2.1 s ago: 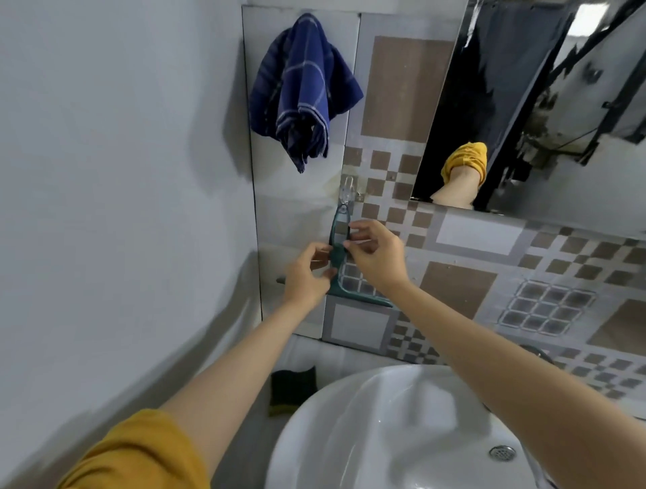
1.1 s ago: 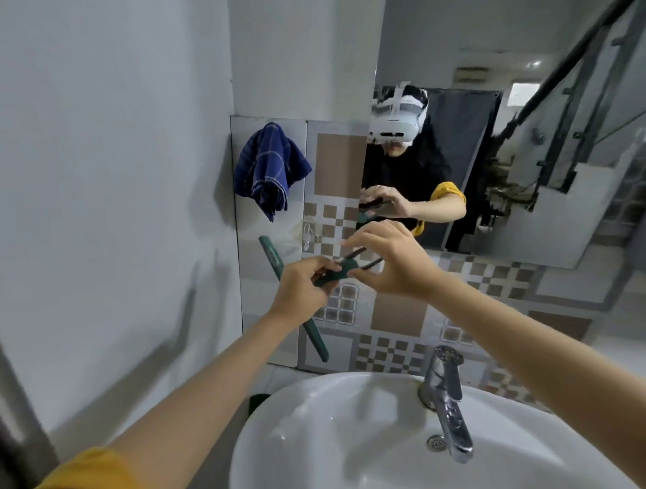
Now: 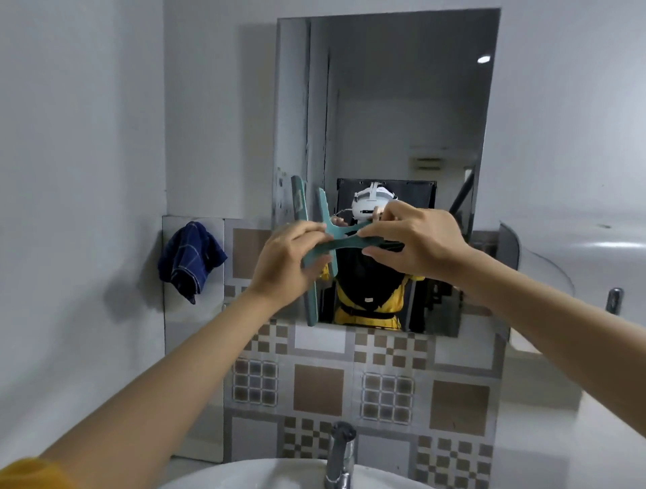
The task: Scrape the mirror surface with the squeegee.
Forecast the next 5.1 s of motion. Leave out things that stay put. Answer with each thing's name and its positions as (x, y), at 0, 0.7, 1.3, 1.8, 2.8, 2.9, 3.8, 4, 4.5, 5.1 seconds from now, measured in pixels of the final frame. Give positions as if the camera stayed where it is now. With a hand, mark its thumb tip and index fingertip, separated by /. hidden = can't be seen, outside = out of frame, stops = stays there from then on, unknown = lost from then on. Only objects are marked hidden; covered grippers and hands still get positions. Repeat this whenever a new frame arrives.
teal squeegee: (321, 249) (288, 54) (301, 56) (344, 58) (466, 67) (464, 73) (362, 127) (342, 130) (300, 136) (315, 156)
left hand: (331, 253)/(328, 235) (294, 225)/(280, 177) (287, 231)/(278, 183) (286, 239)/(276, 190) (282, 227)/(278, 186) (282, 230)/(277, 189) (278, 249)/(275, 204) (278, 250)/(274, 205) (280, 245)/(275, 200) (276, 274)/(273, 225)
right hand: (365, 251)/(359, 233) (318, 58)/(315, 47) (330, 52)/(328, 43) (375, 58)/(372, 46) (496, 79)/(503, 78) (487, 89)/(493, 84) (363, 144)/(366, 150) (343, 148)/(346, 154) (301, 153)/(306, 157) (334, 185)/(342, 174)

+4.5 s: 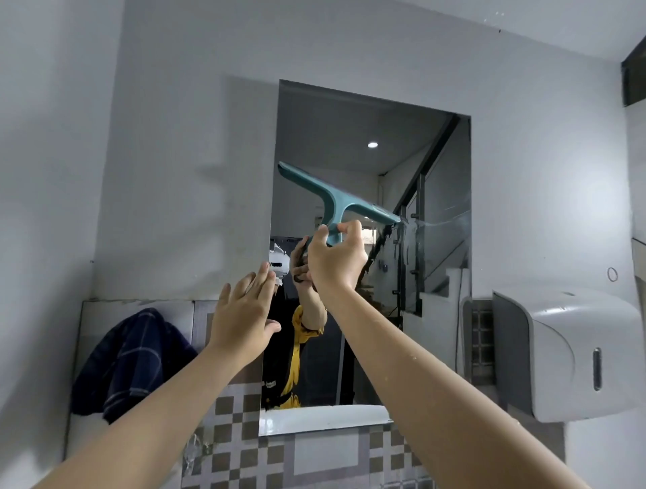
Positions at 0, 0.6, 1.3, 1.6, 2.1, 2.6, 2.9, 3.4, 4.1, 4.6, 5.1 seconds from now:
teal squeegee: (337, 206) (344, 228) (410, 241) (435, 249) (449, 266) (420, 283) (384, 288) (336, 292) (333, 308) (360, 305) (437, 322)
left hand: (276, 333)/(269, 275) (270, 374)/(264, 307) (274, 366)/(266, 302) (267, 372)/(264, 305) (272, 362)/(266, 300) (272, 362)/(264, 304) (267, 379)/(265, 316) (259, 397)/(262, 330) (258, 390)/(261, 335) (265, 396)/(263, 342) (264, 398)/(264, 342)
right hand: (327, 224)/(331, 229) (362, 260)/(367, 248) (441, 269)/(439, 255) (465, 277)/(465, 265) (467, 299)/(472, 297) (417, 300)/(420, 305) (372, 303)/(376, 310) (317, 314)/(323, 320) (331, 349)/(341, 343) (383, 345)/(387, 327) (468, 363)/(469, 347)

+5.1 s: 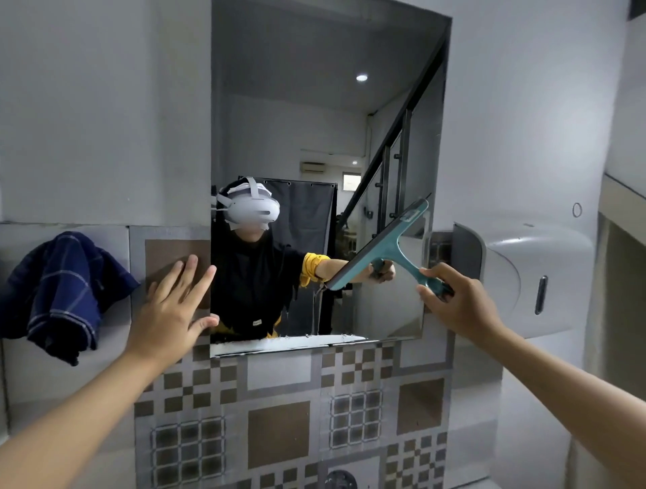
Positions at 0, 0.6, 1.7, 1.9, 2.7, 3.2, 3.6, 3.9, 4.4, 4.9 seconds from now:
teal squeegee: (393, 251) (394, 267) (333, 287) (315, 287) (272, 301) (293, 302) (319, 304) (337, 309) (378, 319) (391, 334)
left hand: (215, 324)/(212, 270) (214, 326)/(213, 271) (213, 348)/(210, 289) (215, 341)/(209, 287) (211, 350)/(202, 301) (212, 352)/(200, 303) (210, 354)/(210, 303) stops
right hand: (418, 289)/(421, 275) (406, 305)/(414, 302) (314, 304)/(320, 309) (295, 308)/(300, 314) (255, 340)/(267, 343) (297, 358)/(307, 343) (341, 351)/(346, 332) (361, 352)/(367, 332) (405, 364)/(410, 345) (408, 384)/(415, 374)

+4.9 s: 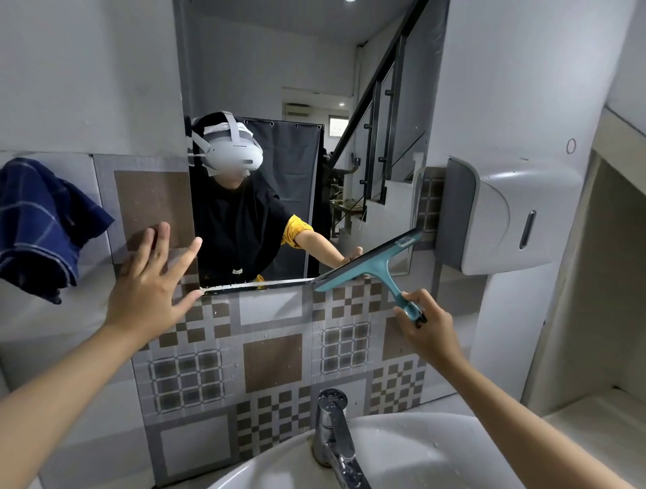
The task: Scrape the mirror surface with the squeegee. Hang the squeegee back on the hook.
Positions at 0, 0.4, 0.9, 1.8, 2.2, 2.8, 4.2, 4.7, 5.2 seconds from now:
teal squeegee: (380, 269) (377, 277) (341, 284) (245, 308) (239, 315) (253, 318) (161, 406) (129, 434) (147, 405)
left hand: (203, 289)/(194, 240) (201, 289)/(195, 240) (198, 292)/(194, 240) (163, 302)/(165, 241) (154, 308)/(156, 249) (157, 304)/(154, 246) (157, 391)/(159, 366) (120, 430)/(118, 406) (90, 387)/(80, 367)
right hand: (394, 314)/(402, 305) (377, 310)/(383, 310) (331, 308)/(331, 316) (215, 341)/(218, 346) (209, 352)/(214, 356) (233, 370)/(241, 366) (173, 353)/(184, 286) (129, 392)/(131, 324) (122, 354)/(123, 315)

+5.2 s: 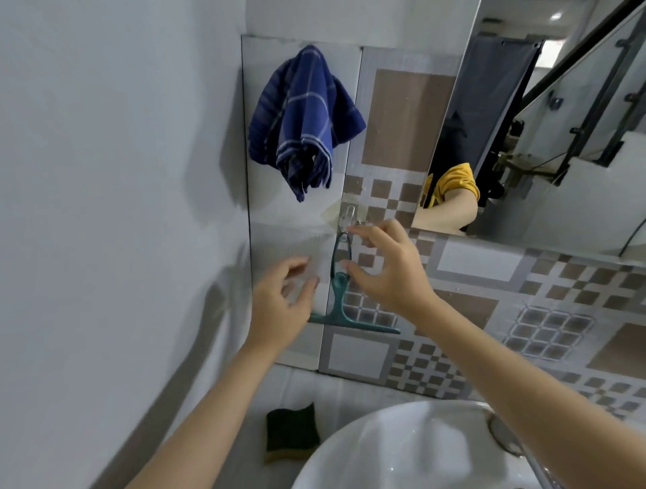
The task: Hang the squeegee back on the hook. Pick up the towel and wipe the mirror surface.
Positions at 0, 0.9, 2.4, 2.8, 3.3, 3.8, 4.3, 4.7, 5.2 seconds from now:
blue plaid towel: (304, 121) (309, 129) outside outside outside hidden outside outside outside
left hand: (317, 280)/(312, 261) (293, 95)/(297, 83) outside outside outside outside (494, 61)/outside (494, 66)/outside (480, 67)/outside
right hand: (343, 261)/(349, 225) (341, 71)/(334, 56) outside outside outside unknown

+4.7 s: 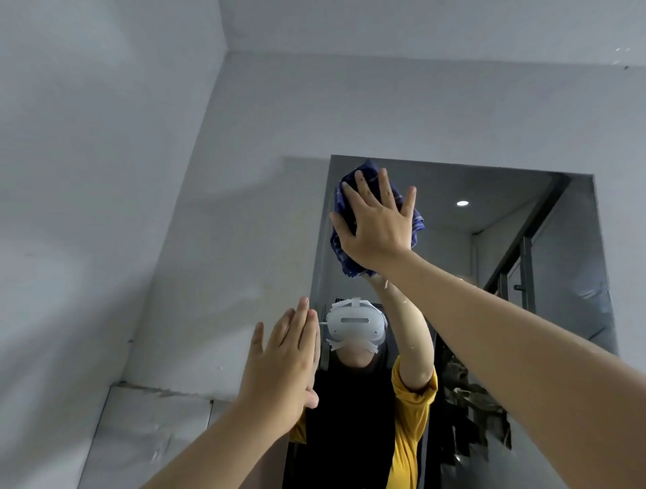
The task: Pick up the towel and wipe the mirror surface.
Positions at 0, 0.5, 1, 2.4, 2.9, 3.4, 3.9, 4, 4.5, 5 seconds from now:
blue plaid towel: (374, 219) (370, 191) (485, 202) (351, 262) (423, 284) (581, 316) (542, 347) (504, 339) (343, 318) (374, 358)
left hand: (317, 427)/(302, 316) (310, 423)/(302, 324) (336, 389)/(312, 309) outside/(290, 373) outside/(291, 365) outside/(290, 366) outside/(291, 367) (286, 485)/(297, 363) outside/(293, 409) outside/(293, 409)
right hand: (334, 210)/(345, 181) (336, 186)/(346, 157) (450, 191)/(465, 158) (314, 260)/(327, 223) (388, 292)/(388, 252) (544, 305)/(561, 265) (508, 328)/(541, 299) (470, 323)/(499, 293) (306, 321)/(323, 282) (339, 373)/(336, 327)

